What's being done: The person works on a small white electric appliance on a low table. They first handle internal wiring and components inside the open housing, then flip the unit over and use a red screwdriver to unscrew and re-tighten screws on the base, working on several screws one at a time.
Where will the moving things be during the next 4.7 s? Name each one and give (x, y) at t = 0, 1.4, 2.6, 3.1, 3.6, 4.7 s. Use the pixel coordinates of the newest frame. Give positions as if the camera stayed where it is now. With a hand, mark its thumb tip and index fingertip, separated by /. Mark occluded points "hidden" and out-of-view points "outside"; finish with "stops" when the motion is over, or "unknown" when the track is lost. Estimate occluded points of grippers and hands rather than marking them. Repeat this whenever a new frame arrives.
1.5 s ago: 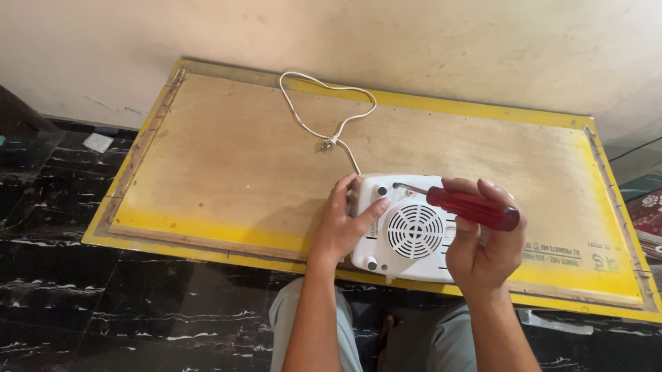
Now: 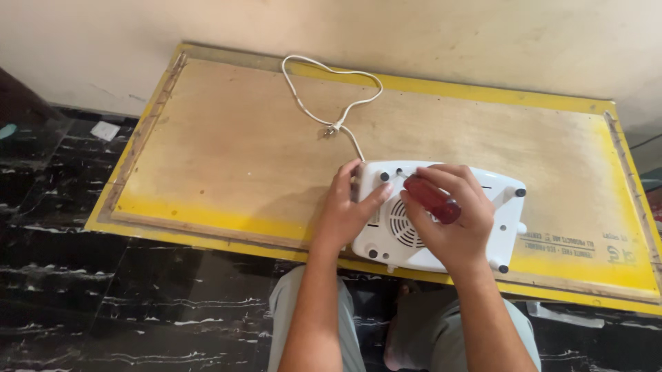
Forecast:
right hand: (406, 193)/(422, 171) (404, 188)/(406, 170) (408, 202)/(403, 169) (397, 187)/(409, 175) (394, 186)/(407, 175) (399, 184)/(404, 171)

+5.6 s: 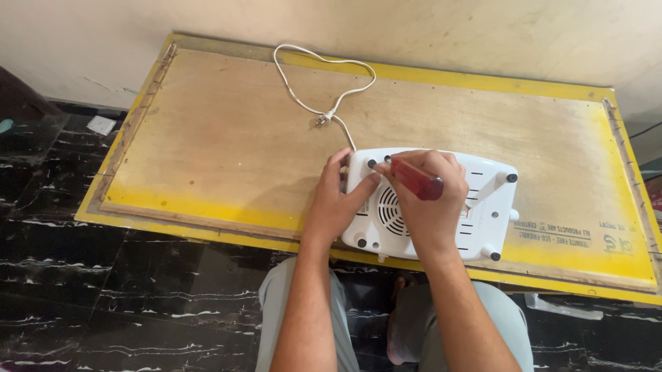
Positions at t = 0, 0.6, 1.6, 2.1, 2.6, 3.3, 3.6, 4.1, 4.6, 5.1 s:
right hand: (379, 169)/(398, 162) (387, 173)/(394, 165) (390, 178)/(393, 157) (390, 173)/(396, 160) (384, 170)/(399, 162) (381, 170)/(396, 161) (392, 174)/(395, 160) stops

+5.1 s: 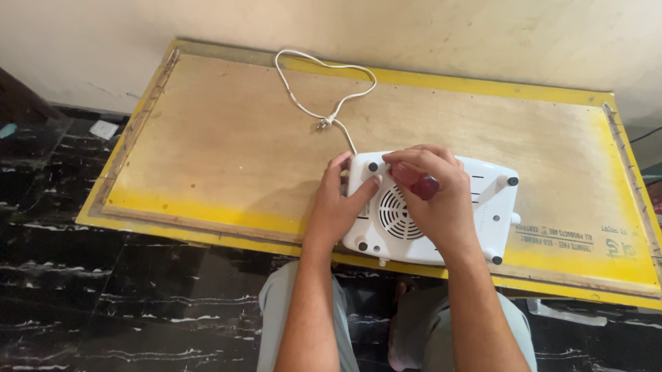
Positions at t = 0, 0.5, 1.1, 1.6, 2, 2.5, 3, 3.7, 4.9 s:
red-handled screwdriver: (412, 179) (414, 175) (414, 175) (411, 174) (442, 188) (592, 190) (599, 244) (546, 238) (603, 248)
left hand: (377, 180)/(351, 152) (378, 179)/(350, 153) (380, 180)/(352, 152) (379, 179)/(354, 152) (378, 182)/(351, 154) (377, 180)/(364, 144) (377, 181)/(366, 149) (369, 186)/(357, 152) (362, 188)/(352, 152)
right hand: (395, 182)/(392, 158) (390, 177)/(393, 159) (396, 177)/(394, 157) (384, 171)/(398, 162) (411, 179)/(420, 168) (516, 196)/(518, 189) (545, 229)/(546, 225) (510, 225)/(513, 222) (546, 229)/(547, 226)

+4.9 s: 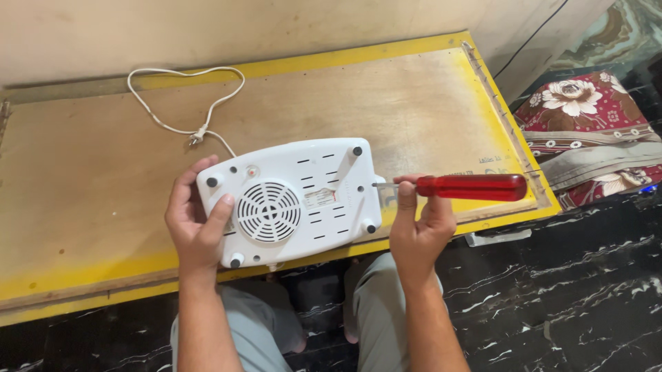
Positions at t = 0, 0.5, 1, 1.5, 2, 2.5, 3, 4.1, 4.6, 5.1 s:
red-handled screwdriver: (452, 187) (424, 188) (386, 203) (397, 198) (401, 197) stops
left hand: (228, 196)/(207, 163) (227, 198)/(204, 164) (231, 194)/(210, 162) (233, 194)/(213, 160) (236, 193)/(213, 158) (269, 210)/(221, 157) stops
right hand: (404, 184)/(405, 180) (383, 185)/(386, 184) (360, 192)/(365, 188) (363, 192)/(369, 182) (366, 191)/(373, 185) (367, 191)/(379, 186) (360, 190)/(380, 163) (372, 190)/(377, 183) (364, 193)/(375, 180) (363, 189)/(376, 182)

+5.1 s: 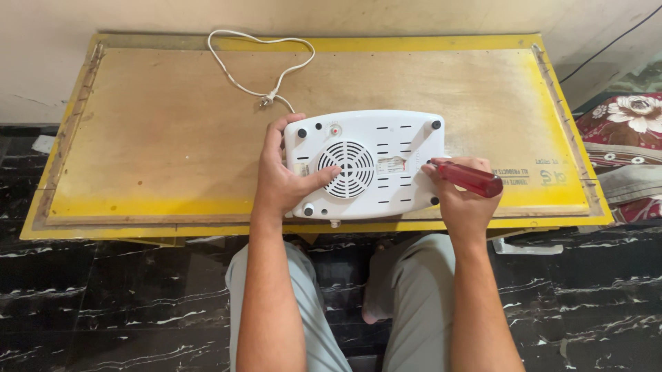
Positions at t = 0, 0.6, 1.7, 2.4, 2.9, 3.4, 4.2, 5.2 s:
red-handled screwdriver: (465, 178) (465, 177) (462, 178) (468, 176) (459, 205) (385, 205) (350, 236) (351, 241)
right hand: (425, 169)/(439, 164) (434, 172)/(440, 162) (435, 171)/(436, 161) (437, 171)/(444, 161) (401, 188)/(403, 184) (354, 207)/(348, 205) (329, 225)/(336, 215) (344, 232)/(335, 217)

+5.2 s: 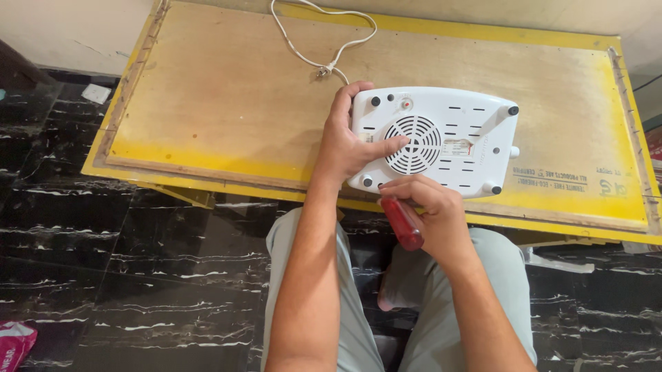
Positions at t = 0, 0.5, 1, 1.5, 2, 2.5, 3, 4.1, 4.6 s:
right hand: (394, 210)/(388, 194) (397, 211)/(384, 190) (396, 204)/(385, 187) (384, 200)/(387, 190) (384, 199)/(392, 197) (396, 208)/(385, 191) (380, 204)/(385, 190) (393, 205)/(385, 192) (395, 208)/(382, 187)

